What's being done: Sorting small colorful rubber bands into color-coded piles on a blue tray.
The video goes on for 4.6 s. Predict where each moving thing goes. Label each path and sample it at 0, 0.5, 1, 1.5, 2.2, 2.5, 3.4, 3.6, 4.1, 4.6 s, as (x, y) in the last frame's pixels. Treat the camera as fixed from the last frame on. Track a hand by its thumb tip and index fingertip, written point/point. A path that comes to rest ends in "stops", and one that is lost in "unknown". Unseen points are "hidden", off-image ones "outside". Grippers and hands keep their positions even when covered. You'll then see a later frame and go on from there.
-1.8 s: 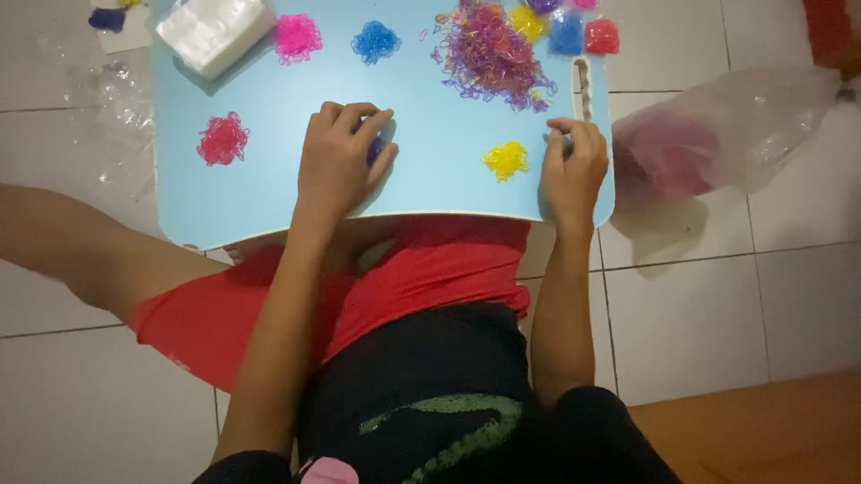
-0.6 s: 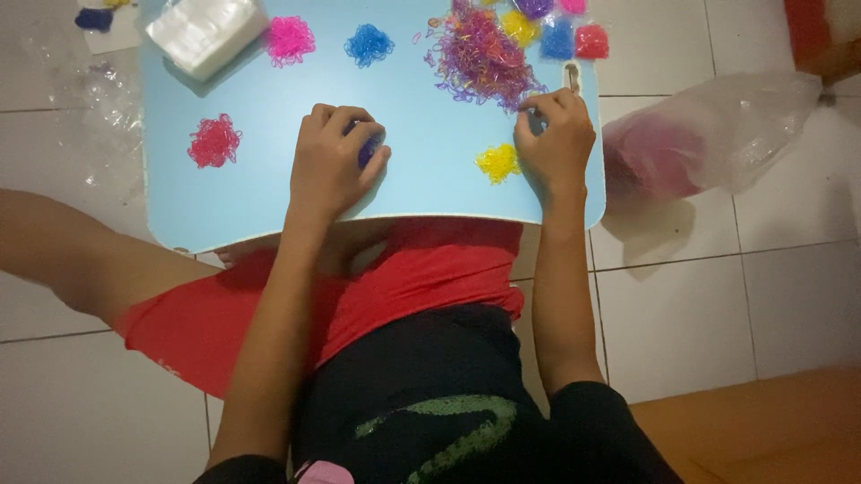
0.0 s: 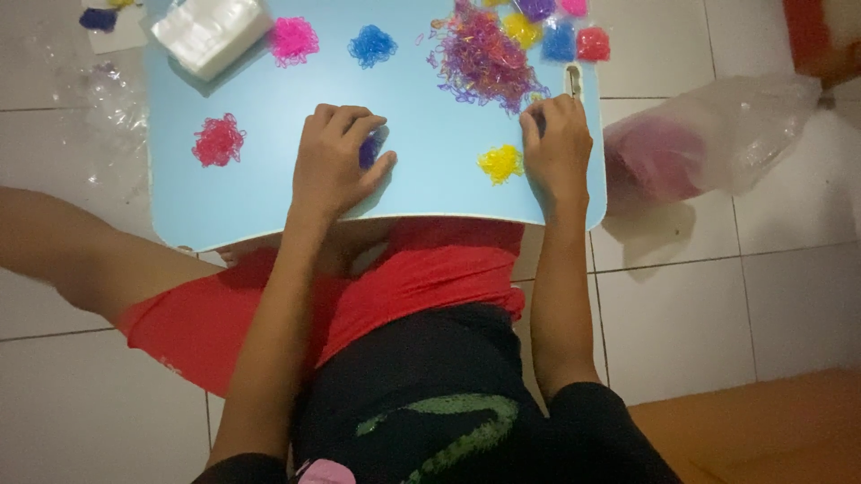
small red rubber band: hidden (394, 135) (392, 138) (235, 117) hidden hidden hidden hidden hidden hidden
left hand: (390, 152)/(380, 124) (390, 140)/(389, 130) (389, 139)/(387, 138) (240, 128)/(237, 123) (256, 113)/(249, 108) (248, 115)/(246, 112) (402, 135)/(387, 103) (399, 137)/(386, 112) (398, 137)/(387, 119) (398, 139)/(387, 120)
right hand: (529, 114)/(529, 116) (394, 137)/(395, 139) (395, 135)/(394, 139) (394, 143)/(397, 135) (392, 145)/(395, 140) (392, 145)/(393, 138) (401, 138)/(397, 142) (415, 128)/(412, 125) (514, 68)/(521, 56) (508, 59)/(513, 52)

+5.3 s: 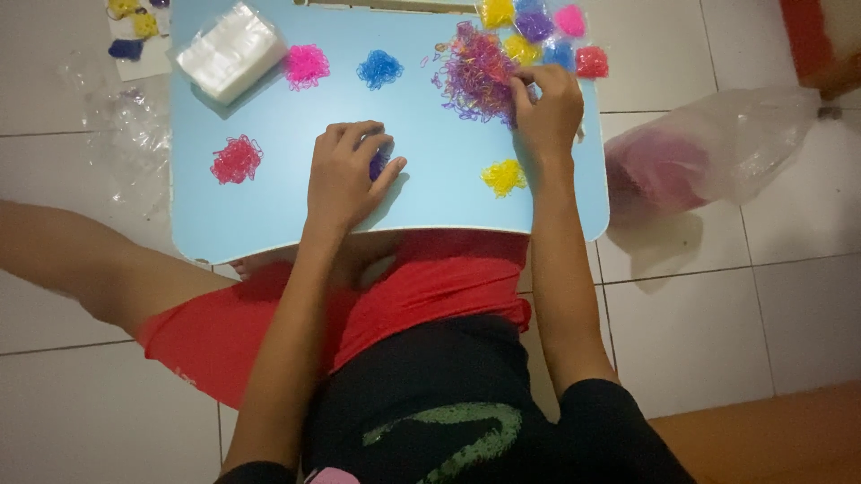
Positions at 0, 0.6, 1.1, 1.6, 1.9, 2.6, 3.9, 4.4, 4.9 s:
small pink rubber band: hidden hidden hidden hidden hidden hidden (423, 126) (396, 146) (398, 147)
left hand: (401, 159)/(389, 141) (401, 159)/(389, 140) (401, 159)/(389, 139) (401, 160)/(388, 140) (401, 159)/(388, 139) (400, 159)/(388, 139) (400, 157)/(390, 126) (390, 149)/(388, 150) (389, 146)/(386, 152)
right hand: (514, 80)/(516, 72) (503, 80)/(505, 73) (511, 74)/(509, 62) (505, 75)/(508, 65) (506, 81)/(507, 69) (495, 78)/(496, 75) (442, 126)/(439, 112) (407, 142)/(405, 134) (416, 138)/(410, 139)

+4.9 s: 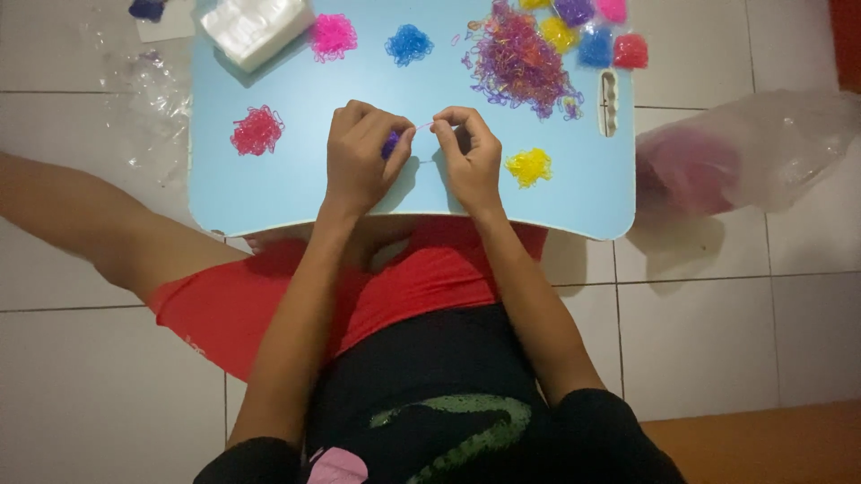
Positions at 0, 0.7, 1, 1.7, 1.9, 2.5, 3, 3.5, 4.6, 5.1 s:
small pink rubber band: (422, 128) (376, 95) hidden hidden hidden hidden hidden hidden hidden hidden
left hand: (414, 126)/(410, 132) (375, 93)/(373, 97) (320, 37)/(316, 25) (421, 149)/(406, 107) (419, 152)/(409, 123) stops
right hand: (441, 120)/(435, 120) (446, 118)/(444, 114) (439, 129)/(441, 120) (535, 47)/(538, 39) (532, 45)/(536, 37) (585, 75)/(579, 63) (563, 113)/(569, 101) (562, 99)/(568, 98) (422, 90)/(408, 61) (550, 98)/(548, 88)

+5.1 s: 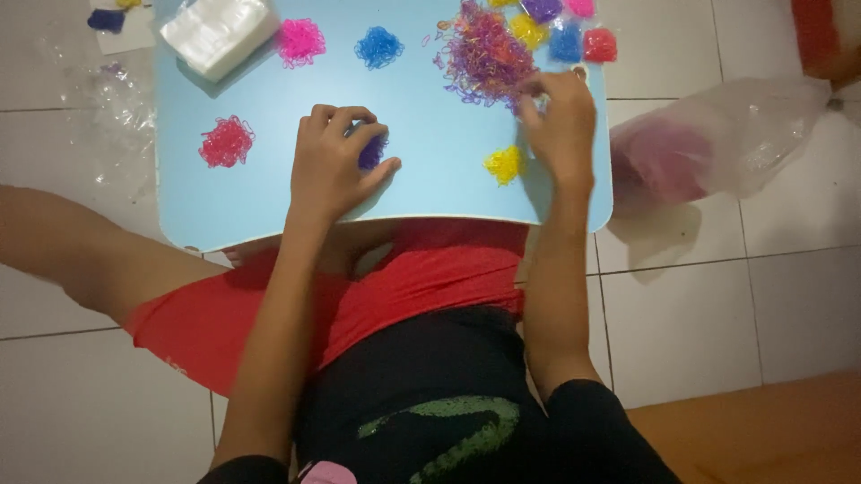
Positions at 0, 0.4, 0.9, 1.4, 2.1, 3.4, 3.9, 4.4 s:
small purple rubber band: hidden hidden hidden hidden hidden (535, 119) (533, 121) (408, 159)
right hand: (525, 100)/(523, 90) (528, 130)/(522, 119) (541, 134)/(525, 127) (522, 143)/(511, 133) (502, 152)/(504, 134) (541, 122)/(540, 120) (542, 117)/(540, 117) (426, 129)/(415, 121)

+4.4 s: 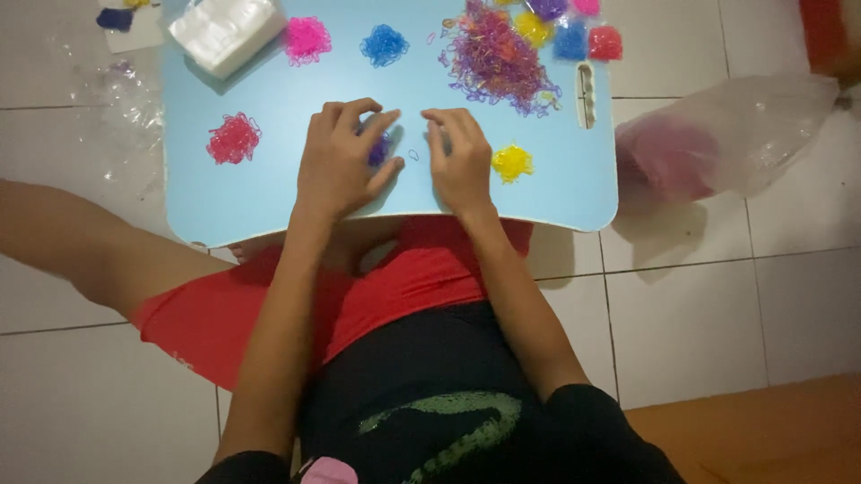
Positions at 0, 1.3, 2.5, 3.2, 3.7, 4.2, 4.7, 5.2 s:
left hand: (397, 158)/(395, 116) (395, 149)/(389, 131) (423, 169)/(401, 107) (411, 155)/(397, 100) stops
right hand: (431, 124)/(420, 117) (429, 127)/(430, 120) (551, 47)/(546, 33) (531, 59)/(533, 52) (531, 64)/(535, 54) (539, 54)/(541, 36) (528, 60)/(531, 45) (537, 49)/(536, 44)

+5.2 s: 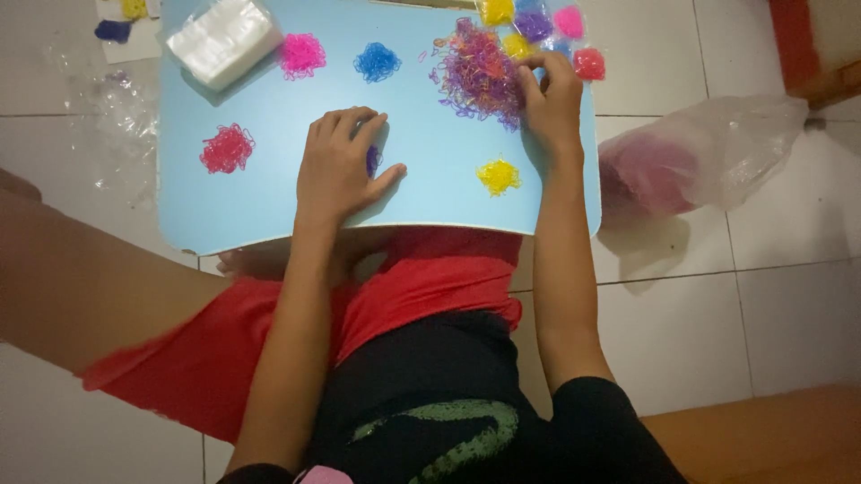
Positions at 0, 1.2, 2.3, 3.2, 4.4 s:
small red rubber band: hidden (386, 125) (227, 132) hidden hidden
left hand: (402, 166)/(384, 117) (382, 136)/(377, 121) (219, 140)/(214, 128) (271, 123)/(235, 94) (397, 151)/(385, 125)
right hand: (522, 70)/(522, 66) (390, 120)/(389, 106) (396, 130)/(393, 117) (398, 131)/(395, 119) (432, 53)/(431, 50)

